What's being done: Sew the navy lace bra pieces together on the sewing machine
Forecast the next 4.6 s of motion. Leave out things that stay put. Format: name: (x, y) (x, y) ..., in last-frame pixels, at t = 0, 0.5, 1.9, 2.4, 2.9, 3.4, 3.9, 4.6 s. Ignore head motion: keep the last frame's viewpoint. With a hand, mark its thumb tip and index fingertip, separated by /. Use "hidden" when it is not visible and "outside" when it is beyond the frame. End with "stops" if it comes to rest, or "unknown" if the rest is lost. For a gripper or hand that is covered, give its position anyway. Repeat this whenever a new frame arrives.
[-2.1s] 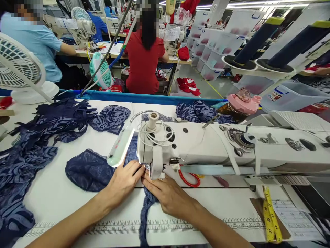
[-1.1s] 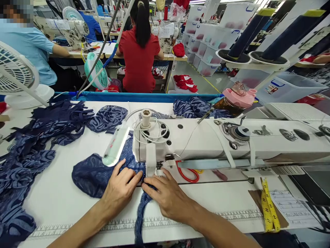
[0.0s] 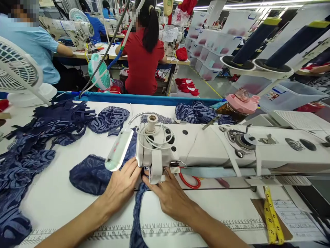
navy lace bra: (107, 174) (109, 173) (134, 162) (116, 171) (116, 174) (112, 173) (116, 170) (105, 170)
right hand: (162, 189)/(144, 177) (158, 196)/(142, 184) (146, 195)/(143, 180) (144, 203)/(142, 188) (147, 200)/(144, 186) (148, 190)/(147, 185) (148, 172)/(144, 171) (153, 171)/(151, 173)

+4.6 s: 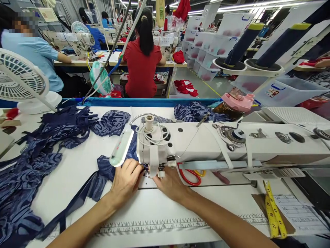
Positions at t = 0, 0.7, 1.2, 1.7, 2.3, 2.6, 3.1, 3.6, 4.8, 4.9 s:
navy lace bra: (109, 169) (108, 170) (107, 170) (108, 168) (109, 165) (109, 165) (108, 166) (109, 164) stops
right hand: (154, 170)/(153, 172) (153, 180)/(149, 176) (153, 177)/(149, 173) (155, 174)/(148, 170) (155, 175)/(147, 170) (155, 175)/(147, 170) (156, 173)/(150, 172) (156, 175)/(147, 170) (160, 176)/(158, 178) (161, 176)/(159, 179)

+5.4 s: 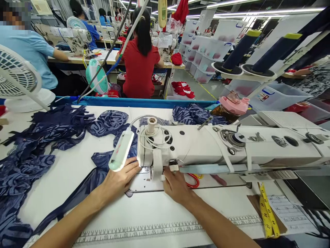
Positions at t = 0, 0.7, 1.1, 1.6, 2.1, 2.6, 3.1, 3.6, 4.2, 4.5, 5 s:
navy lace bra: (104, 164) (124, 172) (124, 180) (116, 196) (119, 196) (113, 198) (108, 217) (111, 212) (112, 217) (111, 219) (112, 220)
left hand: (131, 172)/(141, 169) (119, 176)/(116, 185) (122, 192)/(120, 199) (124, 216)/(128, 212) (117, 201)/(119, 199) (110, 206)/(104, 208) (108, 217)/(118, 214) (111, 213)/(114, 199) (115, 207)/(120, 209) (116, 205)/(118, 205) (119, 205)/(123, 202)
right hand: (165, 171)/(157, 172) (153, 182)/(147, 183) (135, 198)/(134, 204) (135, 208)/(135, 215) (132, 214)/(136, 209) (134, 202)/(127, 192) (136, 209)/(117, 214) (127, 211)/(128, 220) (128, 206)/(127, 207) (129, 207)/(122, 209) (129, 206)/(122, 213)

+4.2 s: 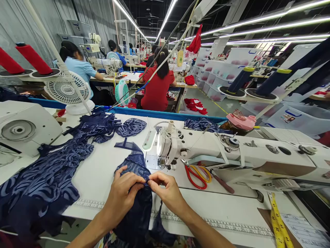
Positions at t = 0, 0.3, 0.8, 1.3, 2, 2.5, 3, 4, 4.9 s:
navy lace bra: (138, 187) (138, 188) (138, 189) (138, 192) (125, 192) (114, 159) (121, 162) (130, 153) (129, 155)
left hand: (140, 182)/(143, 183) (141, 180)/(142, 181) (142, 182)/(145, 181) (139, 176)/(140, 179) (122, 182)/(124, 187) (129, 179)/(136, 180) (139, 178)/(150, 182) (152, 166)/(160, 167) (147, 169)/(157, 171)
right hand: (150, 182)/(148, 184) (150, 184)/(145, 184) (150, 183)/(145, 185) (158, 182)/(149, 185) (133, 188)/(131, 193) (137, 166)/(134, 171) unknown

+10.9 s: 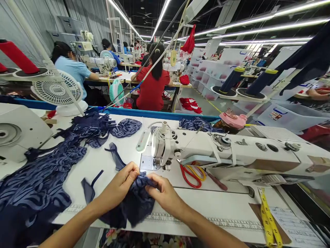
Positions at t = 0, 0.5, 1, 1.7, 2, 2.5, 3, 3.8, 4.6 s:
navy lace bra: (133, 195) (146, 199) (145, 194) (125, 192) (125, 192) (128, 192) (131, 191) (138, 190) (137, 190)
scissors with red and yellow handles: (192, 174) (192, 174) (192, 174) (192, 174) (192, 174) (192, 174) (192, 174) (192, 174) (188, 197)
left hand: (139, 169)/(137, 178) (152, 184)/(151, 186) (143, 184)/(146, 184) (114, 205)/(114, 198) (115, 198)/(119, 200) (121, 200)/(126, 201) (123, 198)/(129, 199) (133, 194)/(137, 196) (131, 195)/(132, 200)
right hand: (145, 187)/(142, 185) (155, 190)/(153, 186) (153, 193)/(153, 192) (134, 190)/(126, 191) (132, 196)/(127, 194) (138, 200)/(134, 207) (131, 212)/(132, 193) (149, 192)/(150, 198) (187, 193)/(186, 191)

